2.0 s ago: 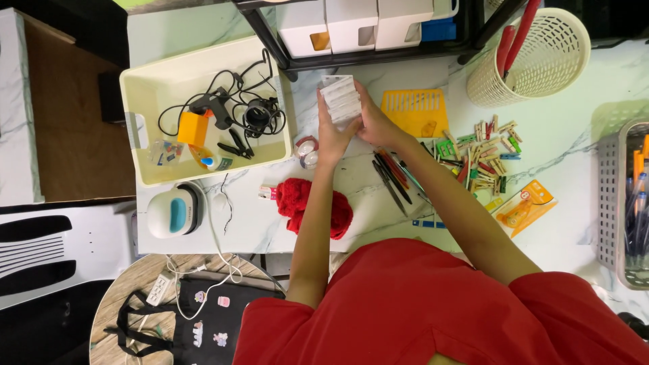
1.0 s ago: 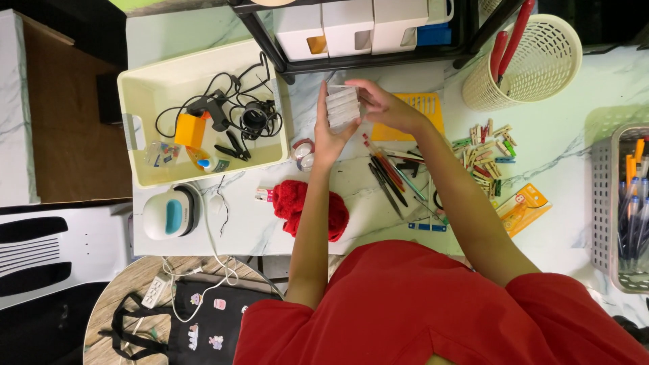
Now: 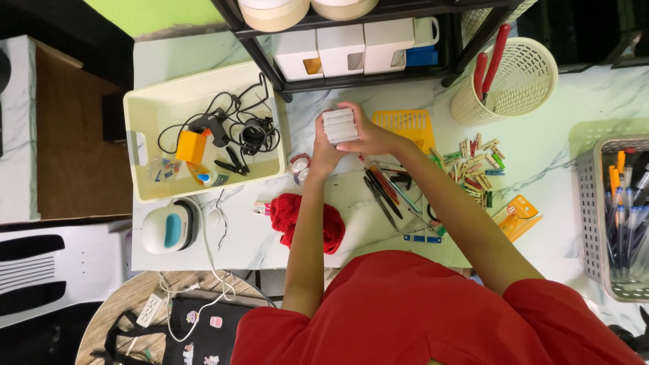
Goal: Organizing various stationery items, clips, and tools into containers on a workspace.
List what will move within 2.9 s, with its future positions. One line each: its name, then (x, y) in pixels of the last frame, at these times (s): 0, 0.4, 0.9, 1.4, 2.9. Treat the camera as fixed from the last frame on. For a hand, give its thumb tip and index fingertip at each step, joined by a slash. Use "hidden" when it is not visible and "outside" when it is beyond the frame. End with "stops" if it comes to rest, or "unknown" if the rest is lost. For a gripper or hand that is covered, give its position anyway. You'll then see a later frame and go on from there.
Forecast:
stack of translucent white plastic cases: (340, 126) (340, 122) (338, 117) (342, 120) (347, 107)
left hand: (354, 141)/(331, 111) (355, 146)/(322, 101) (356, 138)/(318, 97) (366, 138)/(322, 95) (369, 124)/(331, 85)
right hand: (341, 152)/(339, 102) (339, 150)/(348, 88) (344, 132)/(352, 84) (360, 124)/(353, 105) (349, 130)/(356, 92)

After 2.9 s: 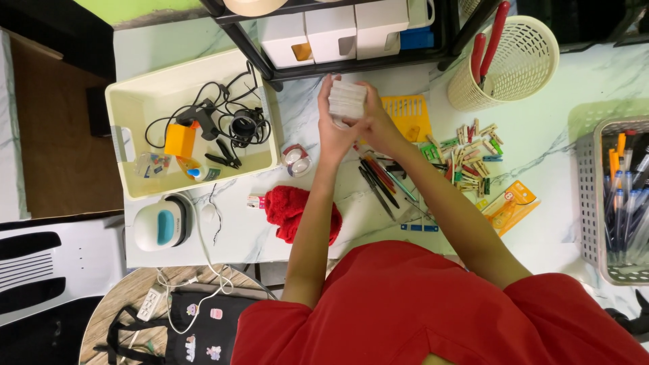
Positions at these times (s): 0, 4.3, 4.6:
stack of translucent white plastic cases: (347, 100) outside outside
left hand: (369, 118)/(330, 78) (422, 48)/outside (421, 58)/outside

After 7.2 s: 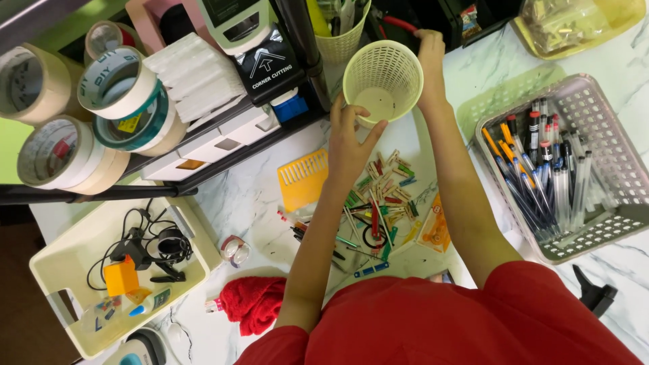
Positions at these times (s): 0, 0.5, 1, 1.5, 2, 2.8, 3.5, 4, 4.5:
round cream mesh basket: (382, 83) (369, 117) (246, 205) (202, 228) stops
red-handled pliers: (399, 23) (383, 51) stops
small black cutters: (168, 273) (168, 273) (168, 273) (168, 273) (168, 273) (128, 258) (179, 314) (66, 221) outside
white glue bottle with blue cap: (150, 303) (150, 303) (150, 303) (150, 303) (150, 303) (102, 283) (107, 309) stops
left hand: (386, 124)/(365, 114) (369, 166)/(344, 157) (265, 236)/(243, 236) (207, 282)/(188, 273) (84, 320)/(54, 315) (81, 299)/(68, 295) (174, 319)/(185, 296) (77, 211)/(81, 195) outside
right hand: (398, 57)/(417, 30) (393, 134)/(398, 90) (271, 235)/(274, 183) (266, 277)/(264, 247) (124, 302)/(113, 304) (143, 269)/(132, 257) (173, 323)/(158, 333) unknown

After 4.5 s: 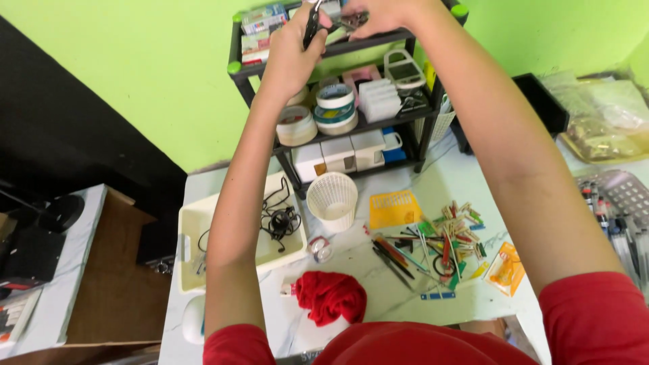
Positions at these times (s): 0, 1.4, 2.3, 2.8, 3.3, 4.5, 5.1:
small black cutters: (312, 25) (488, 61) (499, 118) (507, 116) hidden hidden hidden
silver metal hole punch: (350, 21) (539, 70) (508, 78) (499, 87) hidden (483, 121) (483, 121)
left hand: (326, 30)/(324, 21) (506, 38)/(503, 55) (501, 112)/(508, 111) (506, 107)/(512, 101) (499, 108)/(498, 96) (509, 154)/(512, 141) (497, 158)/(499, 147)
right hand: (348, 39)/(343, 20) (552, 72)/(531, 70) (523, 81)/(536, 77) (527, 88)/(529, 86) unknown

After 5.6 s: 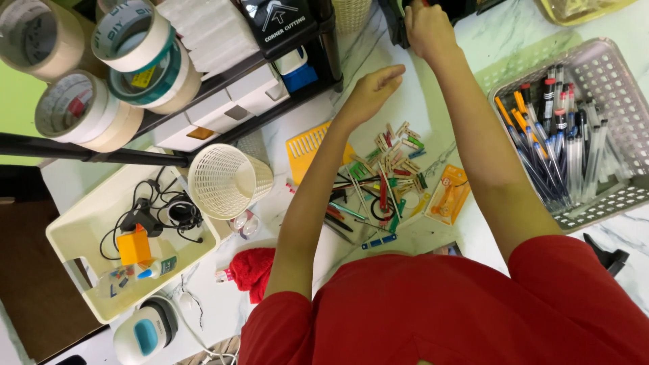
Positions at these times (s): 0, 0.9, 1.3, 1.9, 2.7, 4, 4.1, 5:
red-handled pliers: (416, 5) (407, 39) (412, 39) hidden hidden hidden hidden hidden
black hot glue gun with cord: (141, 217) (141, 217) (141, 217) (141, 217) (141, 217) (52, 242) (53, 244) (49, 228)
left hand: (399, 77)/(402, 65) (400, 82)/(403, 73) (392, 88)/(395, 78) (287, 205)/(284, 191) (152, 211)/(128, 202) (67, 235)/(98, 224) (56, 237)/(88, 220) (75, 226)/(90, 222)
right hand: (407, 6)/(412, 13) outside/(408, 24) unknown

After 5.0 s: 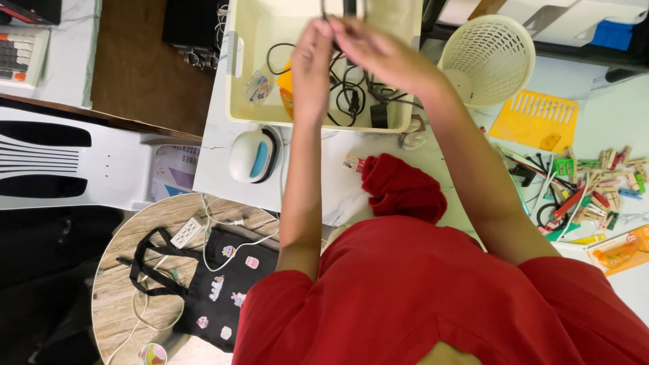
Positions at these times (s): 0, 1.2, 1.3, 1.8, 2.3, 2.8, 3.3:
black hot glue gun with cord: (348, 10) (322, 43) stops
orange box-shaped dispenser: (287, 81) (300, 96) (301, 95) (315, 89) (319, 78) (322, 63) hidden
clear box of colorful pins: (258, 87) (275, 95) (278, 96) (281, 89) (364, 45) (385, 55) (355, 87)
white glue bottle with blue cap: (319, 118) (319, 118) (319, 118) (319, 118) (321, 104) (323, 90) (326, 74)
left hand: (334, 31)/(345, 36) (283, 100)/(272, 84) (283, 104)/(272, 84) (277, 90)/(266, 74) (374, 53)/(361, 20) (343, 68)/(330, 28) (335, 71)/(326, 58)
right hand: (350, 34)/(337, 10) (315, 104)/(289, 93) (314, 100)/(292, 88) (317, 102)/(309, 74) (377, 70)/(387, 3) (392, 63)/(407, 36) (373, 87)/(378, 62)

